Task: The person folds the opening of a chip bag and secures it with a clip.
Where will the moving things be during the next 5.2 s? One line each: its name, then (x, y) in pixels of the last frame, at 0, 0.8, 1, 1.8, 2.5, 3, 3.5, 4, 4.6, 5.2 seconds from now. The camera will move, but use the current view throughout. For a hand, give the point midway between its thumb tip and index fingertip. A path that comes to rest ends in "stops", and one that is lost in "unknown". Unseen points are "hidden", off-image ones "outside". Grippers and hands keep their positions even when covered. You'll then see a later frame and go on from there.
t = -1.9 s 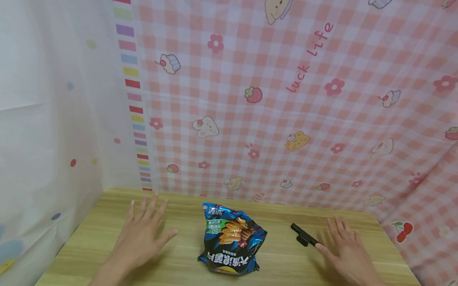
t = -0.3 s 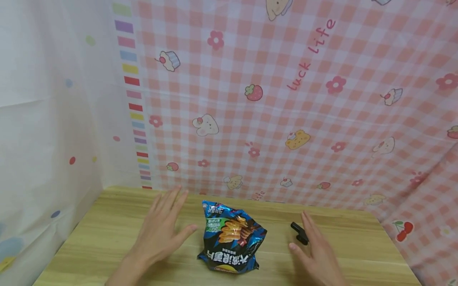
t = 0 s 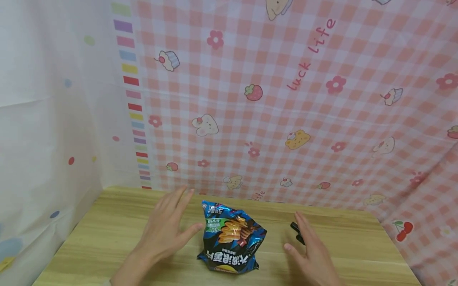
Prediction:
left hand: (199, 203) (220, 201) (226, 201) (241, 207) (239, 210) (238, 209) (236, 209) (233, 210) (233, 210) (242, 212)
right hand: (285, 223) (270, 222) (266, 222) (257, 223) (254, 225) (255, 226) (256, 229) (257, 230) (260, 224) (256, 228)

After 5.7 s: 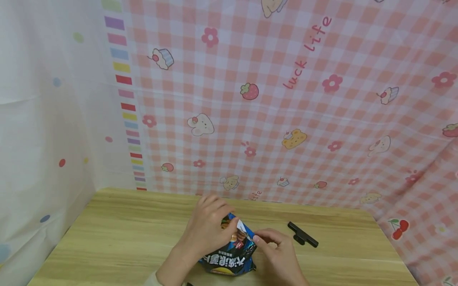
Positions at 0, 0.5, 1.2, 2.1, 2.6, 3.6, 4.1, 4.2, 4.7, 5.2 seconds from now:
right hand: (251, 231) (250, 232) (250, 234) (265, 229) (281, 228) (289, 229) (291, 233) (291, 233) (292, 235) (297, 229)

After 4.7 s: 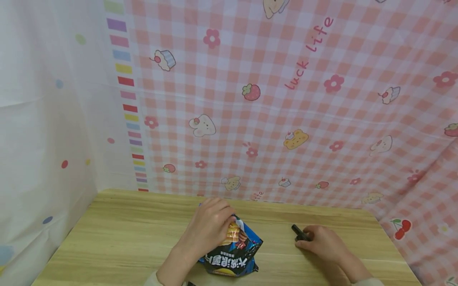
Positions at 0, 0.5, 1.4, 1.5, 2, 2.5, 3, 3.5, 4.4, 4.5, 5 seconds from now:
black bag clip: (304, 236) (307, 233) (301, 224) (299, 223) (294, 225) (284, 228) (276, 230) (267, 230) (260, 232) (260, 232) (255, 230)
right hand: (294, 235) (299, 229) (298, 219) (297, 218) (292, 221) (283, 223) (276, 224) (270, 224) (263, 226) (262, 226) (258, 226)

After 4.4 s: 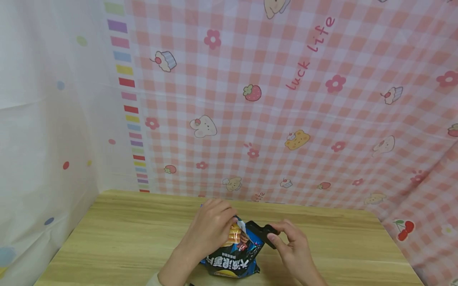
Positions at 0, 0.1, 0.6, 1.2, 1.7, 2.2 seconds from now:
black bag clip: (262, 234) (261, 233) (257, 232) (252, 230) stops
right hand: (264, 227) (263, 227) (260, 227) (254, 223) (252, 222) (252, 220)

